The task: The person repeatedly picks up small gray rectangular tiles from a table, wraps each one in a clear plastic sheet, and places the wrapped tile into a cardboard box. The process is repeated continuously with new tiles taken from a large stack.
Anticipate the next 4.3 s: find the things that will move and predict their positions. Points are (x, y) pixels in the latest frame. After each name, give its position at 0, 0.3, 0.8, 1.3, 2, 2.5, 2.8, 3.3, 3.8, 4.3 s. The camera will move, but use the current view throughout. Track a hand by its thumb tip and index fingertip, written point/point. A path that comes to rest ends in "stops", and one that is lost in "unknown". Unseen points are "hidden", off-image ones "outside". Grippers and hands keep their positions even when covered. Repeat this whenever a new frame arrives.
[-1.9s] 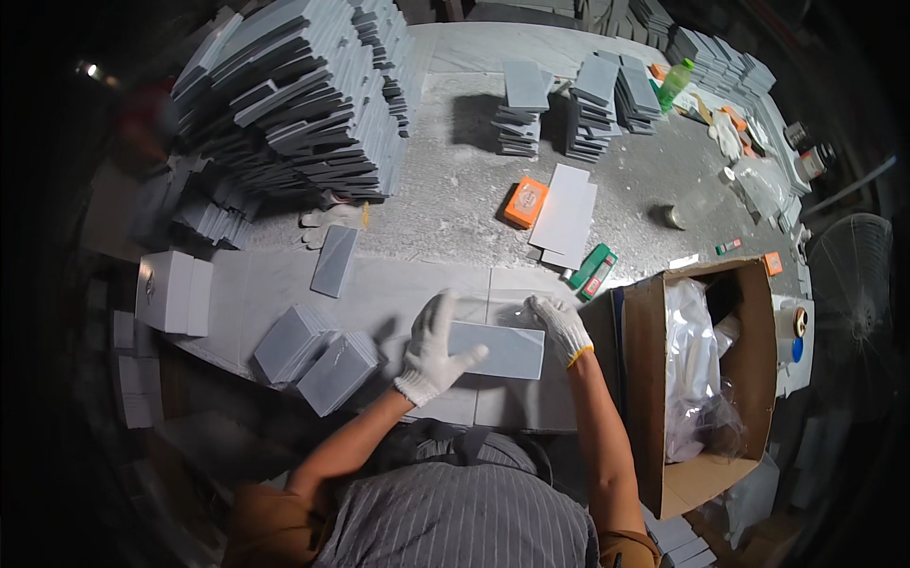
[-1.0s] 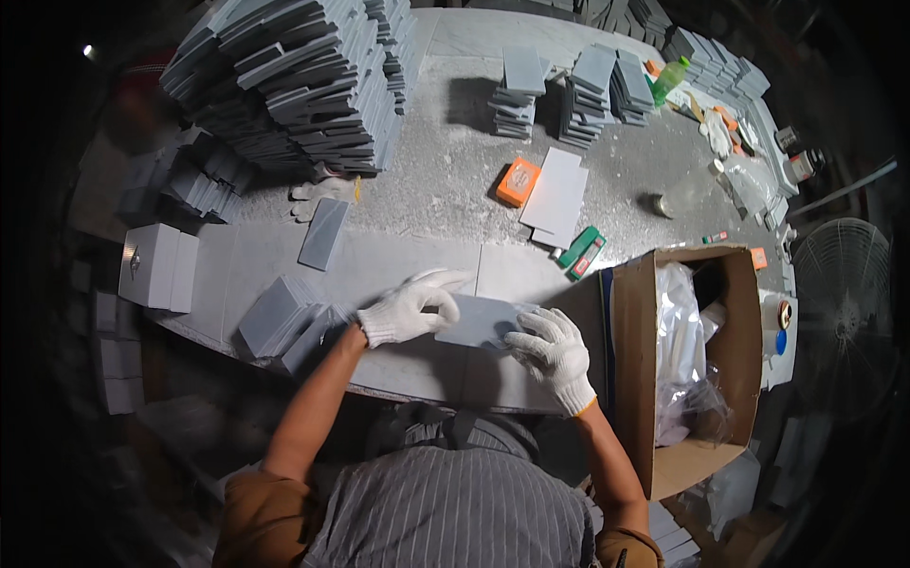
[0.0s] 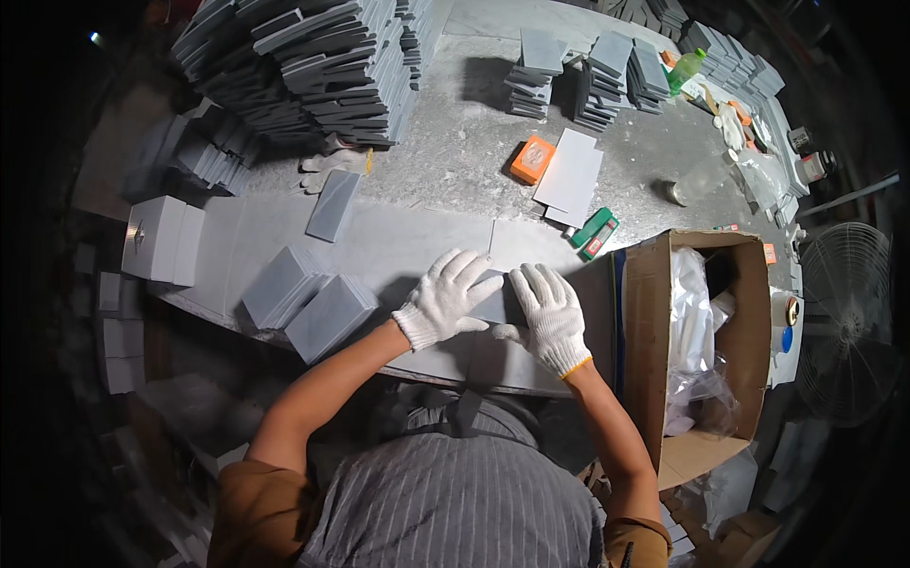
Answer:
plastic-wrapped stack of gray tiles: (491, 298) (491, 297) (492, 297) (499, 298) (412, 270) (391, 263) stops
single gray tile: (333, 204) (333, 204) (333, 204) (333, 204) (333, 204) (368, 192) (469, 190) (473, 197) stops
clear plastic sheet: hidden hidden hidden hidden hidden hidden hidden hidden (701, 401) (722, 397)
left hand: (485, 326)/(497, 278) (477, 325)/(493, 277) (468, 319)/(500, 281) (474, 336)/(499, 288) (394, 269)/(394, 246) (369, 217)/(362, 172) (472, 211)/(467, 171) (511, 243)/(510, 231) (527, 357)/(503, 357) (645, 418)/(650, 407)
right hand: (497, 333)/(518, 270) (500, 333)/(517, 271) (512, 329)/(515, 270) (517, 315)/(550, 270) (438, 281)/(472, 257) (410, 273)/(453, 256) (415, 279)/(449, 262) (468, 310)/(476, 296) (720, 405)/(726, 407) (710, 380)/(702, 383)

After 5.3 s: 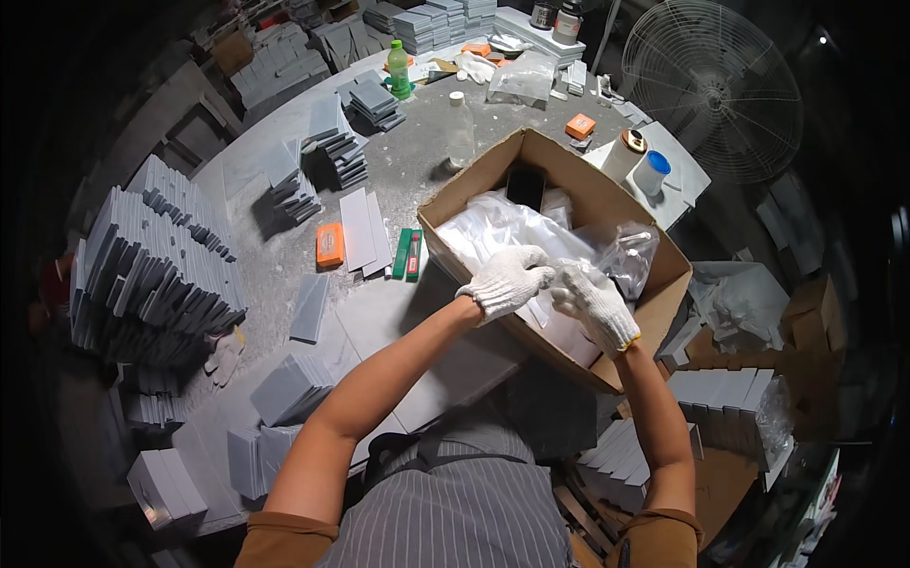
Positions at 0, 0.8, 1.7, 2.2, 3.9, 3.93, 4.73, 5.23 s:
clear plastic sheet: (604, 263) (570, 287) (365, 357) (379, 359) (426, 382) (427, 382) (425, 387) (403, 372)
left hand: (550, 273)/(544, 277) (540, 274)/(526, 252) (370, 361)/(373, 365) (385, 392)/(380, 393) (392, 319)/(394, 303) (395, 320)/(396, 303) (415, 383)/(407, 360) (381, 337)/(365, 321)
right hand: (569, 270)/(557, 267) (581, 279)/(571, 260) (415, 394)/(417, 361) (427, 378)/(429, 376) (500, 428)/(500, 441) (502, 429)/(501, 443) (486, 427)/(495, 420) (428, 399)/(420, 380)

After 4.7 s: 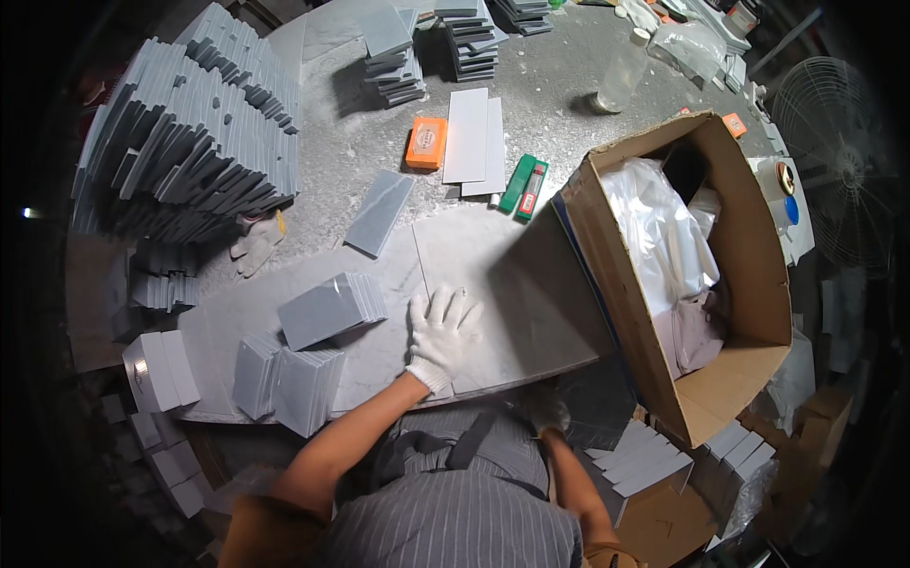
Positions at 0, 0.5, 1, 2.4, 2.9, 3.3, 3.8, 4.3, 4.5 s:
clear plastic sheet: (481, 334) (469, 319) (463, 300) (479, 294) (479, 294) (479, 294) (482, 293) stops
small stack of gray tiles: (384, 31) (384, 31) (384, 31) (379, 32) (374, 23) (442, 262) (466, 314) (471, 312) (475, 310)
left hand: (477, 334)/(478, 307) (454, 271)/(440, 245) (419, 243)/(418, 241) (410, 36)/(361, 38) (394, 41)/(354, 24) (436, 304)/(429, 234) (461, 343)/(473, 300) (465, 342)/(477, 295) (467, 335)/(483, 289)
right hand: (524, 393)/(534, 387) (488, 360)/(487, 337) (480, 359)/(474, 339) (480, 310)/(480, 292) (483, 310)/(481, 287) (486, 309)/(487, 282) (511, 280)/(502, 260) (515, 280)/(503, 262) (523, 275)/(504, 258)

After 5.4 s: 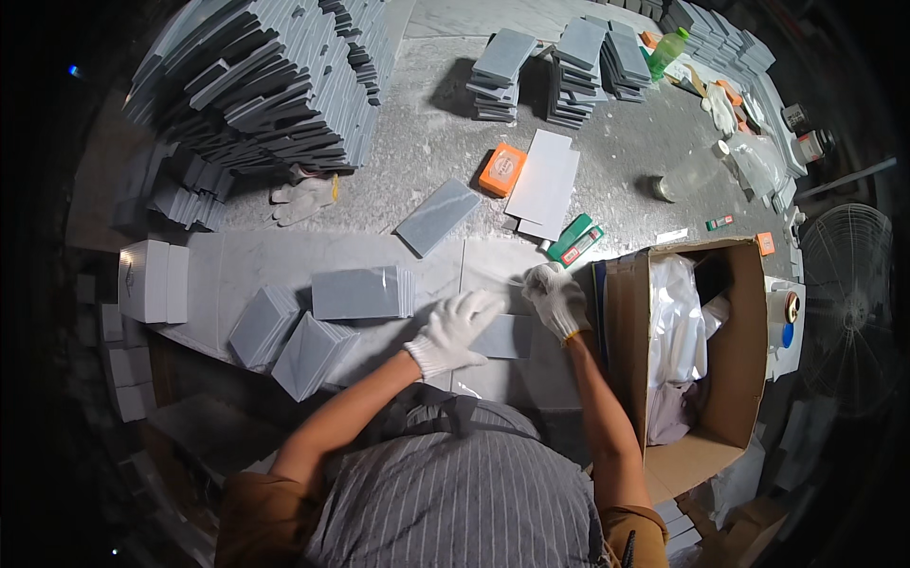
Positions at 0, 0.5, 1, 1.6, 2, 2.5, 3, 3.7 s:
clear plastic sheet: (512, 324) (505, 341) (508, 342) (511, 339) (503, 341) stops
left hand: (480, 356)/(497, 301) (454, 348)/(475, 301) (471, 352)/(461, 296) (470, 333)/(446, 276) (462, 344)/(463, 337) (465, 341)/(457, 329) (455, 335)/(448, 303) (476, 272)/(477, 256)
right hand: (530, 292)/(532, 286) (519, 347)/(516, 341) (519, 341)/(519, 330) (527, 323)/(525, 313) (519, 353)/(524, 340) (523, 341)/(536, 337) (524, 344)/(539, 322) (510, 371)/(514, 352)

